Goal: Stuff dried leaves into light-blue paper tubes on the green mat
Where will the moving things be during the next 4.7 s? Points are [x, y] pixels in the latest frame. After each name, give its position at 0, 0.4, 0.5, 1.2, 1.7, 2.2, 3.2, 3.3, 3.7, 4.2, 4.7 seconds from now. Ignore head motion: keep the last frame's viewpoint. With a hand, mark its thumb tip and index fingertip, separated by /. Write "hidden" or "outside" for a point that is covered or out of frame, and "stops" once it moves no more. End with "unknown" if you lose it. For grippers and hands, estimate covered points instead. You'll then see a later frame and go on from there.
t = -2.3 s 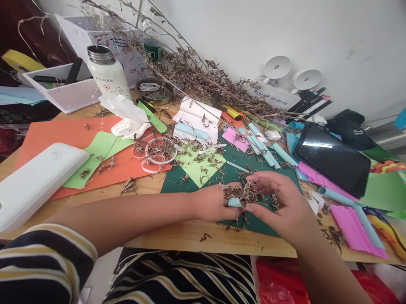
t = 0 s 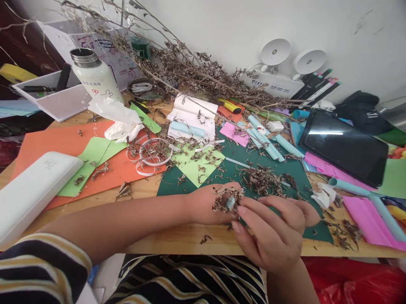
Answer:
light-blue paper tube: [231, 203] [235, 204] [236, 203] [233, 204] [240, 204] [236, 202] [230, 202] stops
clump of dried leaves: [227, 199] [229, 200] [229, 199] [226, 201] [229, 201] [231, 204] [233, 199] stops
left hand: [241, 216]/[235, 214] [242, 216]/[239, 209] [241, 216]/[239, 209] [240, 217]/[239, 210] [239, 217]/[239, 208] [239, 216]/[245, 205] [237, 217]/[238, 202] [237, 217]/[238, 202] [238, 216]/[244, 202] [237, 216]/[238, 204] [238, 216]/[236, 206]
right hand: [236, 216]/[236, 213] [256, 218]/[260, 207] [263, 217]/[274, 199] [245, 207]/[237, 202] [257, 196]/[244, 189] [241, 198]/[231, 197] [243, 201]/[240, 201] [244, 200]/[241, 202] [247, 210]/[233, 201] [243, 201]/[246, 203] [252, 208]/[240, 199]

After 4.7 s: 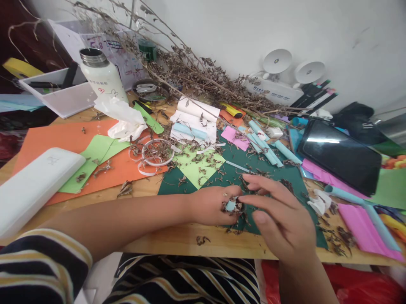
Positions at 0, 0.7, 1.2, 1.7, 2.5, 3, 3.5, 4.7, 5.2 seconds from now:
light-blue paper tube: [232, 205] [233, 207] [238, 214] [236, 210] [234, 205] [234, 205] [226, 220] [231, 199] [230, 204]
clump of dried leaves: [236, 204] [237, 202] [241, 213] [240, 210] [238, 205] [240, 206] hidden hidden hidden
left hand: [238, 219]/[236, 209] [239, 218]/[247, 207] [238, 224]/[240, 216] unknown
right hand: [253, 211]/[241, 202] [245, 209]/[241, 207] [275, 226]/[256, 210] [234, 205]/[229, 209] [254, 217]/[239, 208] [232, 212]/[226, 213] [230, 198]/[220, 208] [244, 220]/[233, 203] [250, 225]/[241, 232]

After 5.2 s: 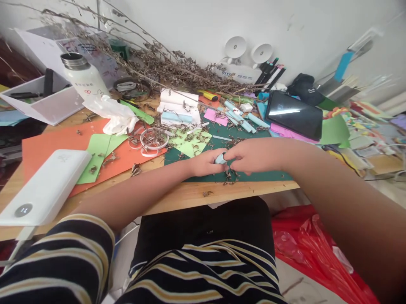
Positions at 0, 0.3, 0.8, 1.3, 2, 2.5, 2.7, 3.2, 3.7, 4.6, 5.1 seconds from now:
pinch of dried leaf scraps: [230, 177] [230, 177] [230, 177] [230, 177] [230, 177] [230, 177] [230, 177] [233, 174] [237, 168] [230, 146] [225, 151]
left hand: [227, 168]/[225, 163] [227, 166]/[227, 163] [225, 164]/[236, 148] [225, 168]/[228, 164] [225, 171]/[223, 166] stops
right hand: [235, 163]/[231, 171] [243, 131]/[237, 142] [226, 162]/[222, 160] [238, 149]/[235, 148] [228, 163]/[223, 163] [233, 177]/[236, 163] [233, 186]/[237, 165] [228, 174]/[226, 169] [233, 166]/[231, 165] [238, 149]/[234, 145] [231, 153]/[226, 162]

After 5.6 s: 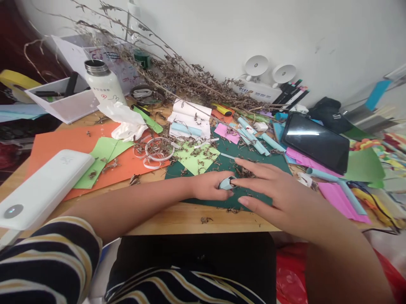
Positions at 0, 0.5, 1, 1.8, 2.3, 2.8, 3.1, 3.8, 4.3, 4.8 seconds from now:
small bunch of dried leaves: hidden hidden hidden [246, 170] [245, 168] [242, 169] [247, 163] [225, 176] stops
right hand: [241, 193]/[231, 183] [244, 191]/[234, 187] [236, 188]/[233, 195] [248, 173]/[241, 165] [235, 170]/[238, 166] [237, 170]/[234, 167] [243, 164]/[241, 159] [239, 179]/[230, 173] [236, 186]/[230, 178] [235, 182]/[231, 181]

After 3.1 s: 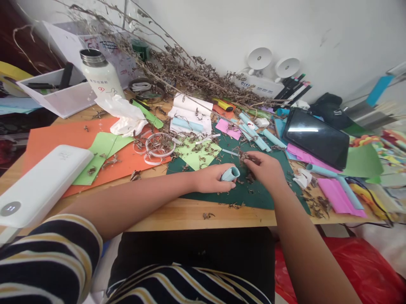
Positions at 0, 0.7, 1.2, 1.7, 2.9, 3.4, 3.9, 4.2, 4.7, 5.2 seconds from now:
small bunch of dried leaves: [250, 160] [230, 172] [226, 175] [227, 173] [234, 170] [236, 171] [238, 172] [239, 170] [236, 175] [235, 177]
right hand: [246, 160]/[244, 155] [244, 175]/[235, 169] [241, 182]/[235, 174] [240, 178]/[235, 177] [238, 174]/[237, 177] unknown

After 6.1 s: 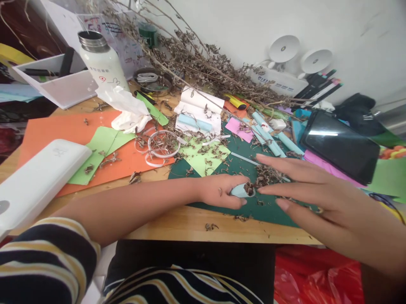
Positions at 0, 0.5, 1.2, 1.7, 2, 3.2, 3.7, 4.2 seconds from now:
right hand: [281, 200]/[257, 194] [273, 204]/[250, 192] [270, 206]/[252, 200] [266, 212]/[248, 194] [268, 211]/[245, 200] [266, 206]/[250, 192] [268, 210]/[248, 203] [356, 175]/[329, 167]

